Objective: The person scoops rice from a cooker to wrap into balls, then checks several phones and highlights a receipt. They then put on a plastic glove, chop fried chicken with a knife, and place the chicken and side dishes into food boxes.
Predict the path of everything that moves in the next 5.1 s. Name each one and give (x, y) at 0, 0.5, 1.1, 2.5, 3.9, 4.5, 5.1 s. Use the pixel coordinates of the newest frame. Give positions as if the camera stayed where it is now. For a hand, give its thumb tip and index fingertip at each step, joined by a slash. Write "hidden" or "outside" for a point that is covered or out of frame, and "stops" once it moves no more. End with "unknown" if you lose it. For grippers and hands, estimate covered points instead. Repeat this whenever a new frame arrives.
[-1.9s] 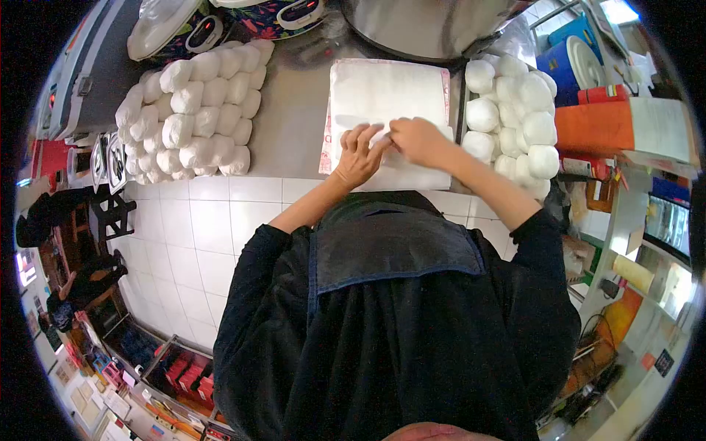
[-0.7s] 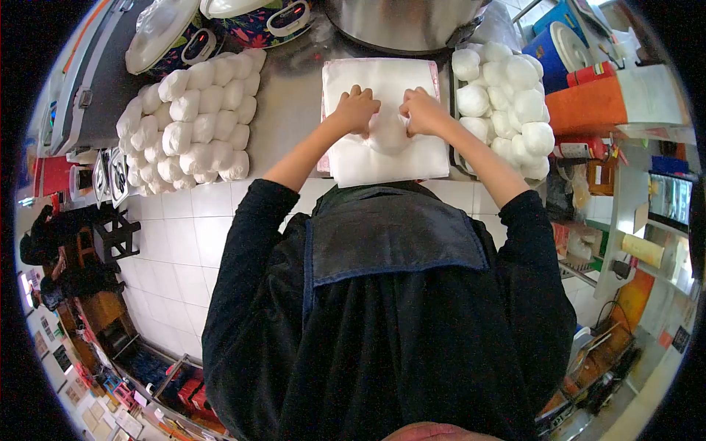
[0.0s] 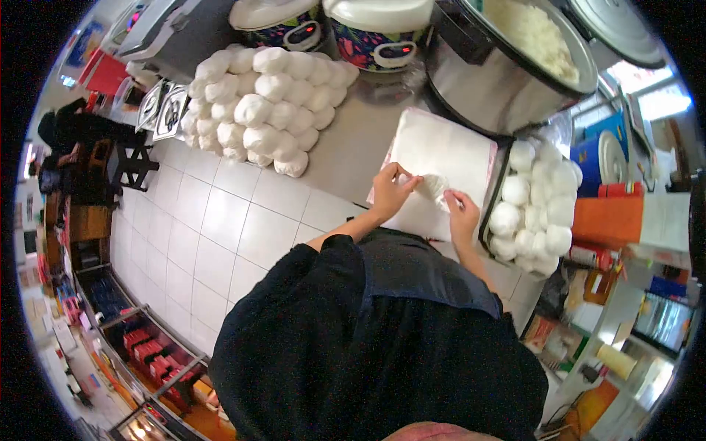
paper-wrapped rice ball: (434, 189) (427, 167) (425, 172) hidden hidden hidden hidden
green rice scoop: (478, 6) (478, 6) (478, 6) (479, 16) (488, 29) (518, 35) (525, 53)
white rice paddle: hidden hidden hidden hidden (442, 23) outside outside
left hand: (420, 179)/(407, 176) (417, 184)/(419, 171) (429, 163)/(429, 154) outside (479, 69)/(440, 46) (496, 42)/(463, 23) (493, 28)/(467, 21)
right hand: (447, 191)/(449, 189) (430, 182)/(431, 178) (421, 169)/(430, 157) (492, 17)/(484, 6) (501, 24)/(495, 20) (547, 34)/(549, 35) (555, 52)/(551, 51)

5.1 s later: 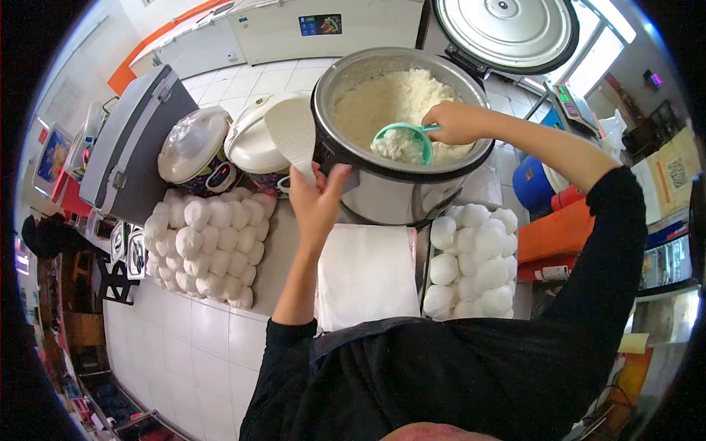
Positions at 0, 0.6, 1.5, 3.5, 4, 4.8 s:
green rice scoop: (404, 143) (441, 85) (366, 281) hidden hidden hidden
white rice paddle: (293, 135) (436, 96) (227, 245) hidden hidden hidden
left hand: (342, 160)/(320, 160) (426, 120)/(426, 139) (222, 267)/(236, 265) unknown
right hand: (431, 131)/(430, 128) (453, 110)/(456, 124) (380, 296)/(375, 278) unknown

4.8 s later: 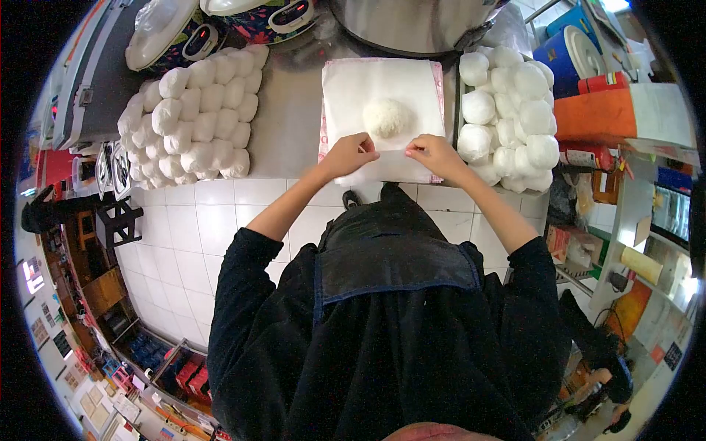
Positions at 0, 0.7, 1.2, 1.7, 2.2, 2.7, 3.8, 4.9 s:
paper-wrapped rice ball: (386, 118) (382, 124) (380, 123) (384, 128) (387, 125) (386, 133) (357, 110) hidden
left hand: (375, 157)/(370, 149) (403, 160)/(402, 125) (381, 135)/(396, 116) (360, 143)/(368, 126) (366, 127)/(359, 100) (365, 140)/(368, 132) (357, 111)/(346, 104) (156, 252)/(159, 250)
right hand: (410, 155)/(407, 146) (396, 87)/(401, 82) (386, 85)/(383, 73) (414, 146)/(403, 127) (411, 115)/(416, 105) (409, 136)/(407, 125) (370, 107)/(372, 103) (327, 91)/(353, 84)

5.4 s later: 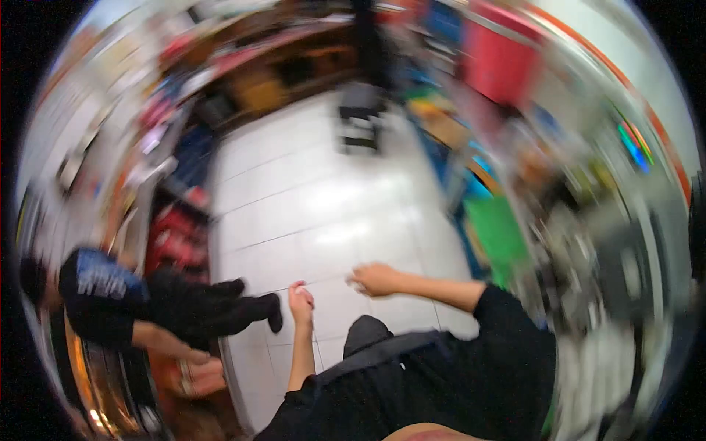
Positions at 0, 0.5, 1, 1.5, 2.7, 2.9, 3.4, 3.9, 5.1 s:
left hand: (302, 285)/(302, 279) (266, 133)/(267, 131) (241, 94)/(242, 95) (244, 60)/(244, 61) (271, 41)/(268, 38) (271, 39)/(267, 36) (268, 33)/(267, 29) (269, 32)/(267, 27) (260, 19)/(264, 19)
right hand: (362, 289)/(354, 280) (309, 155)/(309, 153) (261, 80)/(259, 80) (274, 45)/(275, 44) (267, 25)/(268, 24) (266, 24)/(267, 22) (272, 14)/(274, 13) (267, 3)/(269, 2) (260, 17)/(263, 15)

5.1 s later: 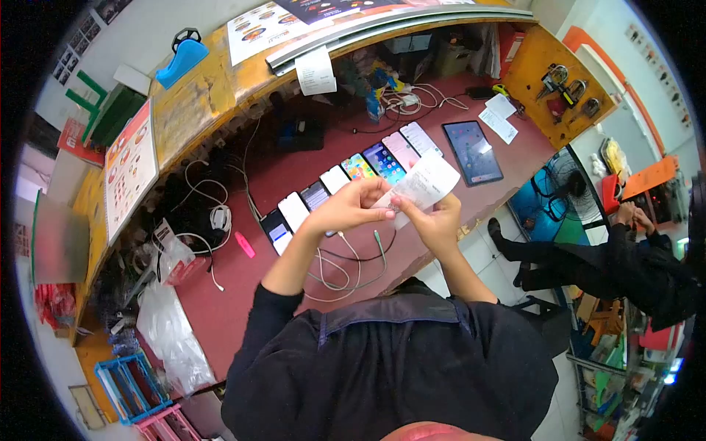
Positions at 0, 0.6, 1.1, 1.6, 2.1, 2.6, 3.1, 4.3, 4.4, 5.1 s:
printed paper receipt: (419, 187) (373, 280) (372, 281) (340, 297) (281, 228) (285, 204) (280, 230) outside outside (286, 429)
printed paper receipt: hidden hidden hidden (395, 210) (363, 67) (369, 48) (384, 36) hidden hidden hidden
left hand: (387, 199)/(394, 189) (384, 256)/(380, 261) (391, 248)/(393, 259) (345, 245)/(349, 254) (264, 216)/(250, 198) (315, 218)/(269, 189) (313, 251)/(257, 211) outside outside outside
right hand: (398, 194)/(407, 172) (408, 214)/(408, 188) (400, 259)/(403, 252) (450, 180)/(451, 176) (388, 43)/(382, 28) (364, 25)/(372, 22) (369, 43)/(378, 26) outside outside (248, 405)/(208, 388)

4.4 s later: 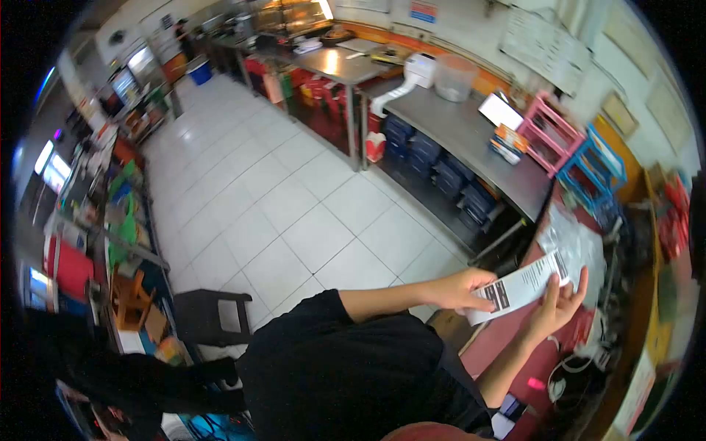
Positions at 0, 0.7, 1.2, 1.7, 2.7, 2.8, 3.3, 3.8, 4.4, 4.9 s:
printed paper receipt: (518, 287) (523, 306) (503, 397) outside (518, 361) (519, 361) stops
printed paper receipt: hidden hidden hidden hidden (524, 324) (517, 327) (518, 325) (526, 333) (501, 374) (508, 381)
pink highlighter: (536, 384) (536, 384) (536, 384) (536, 384) (536, 384) (536, 384) (524, 359) stops
black smartphone: (511, 408) (511, 408) (511, 408) (511, 408) (511, 408) (511, 408) (511, 408) (511, 408) (509, 408) (530, 403)
green charging cable: (429, 437) (429, 437) (429, 437) (429, 437) (429, 437) (429, 437) (429, 437) (429, 437) (430, 440) (491, 404)
left hand: (492, 307)/(500, 295) (503, 277)/(496, 281) (530, 385)/(522, 382) outside (519, 362)/(527, 358) (511, 365)/(519, 363) (514, 357)/(521, 355) (520, 361)/(523, 360) (508, 395)/(506, 393) (521, 391)/(518, 391)
right hand: (557, 273)/(583, 265) (558, 329)/(589, 335) (508, 415)/(501, 415) outside (520, 364)/(521, 370) (533, 368)/(536, 377) (514, 369)/(521, 367) (504, 393)/(510, 404) (432, 440)/outside (497, 408)/(497, 406)

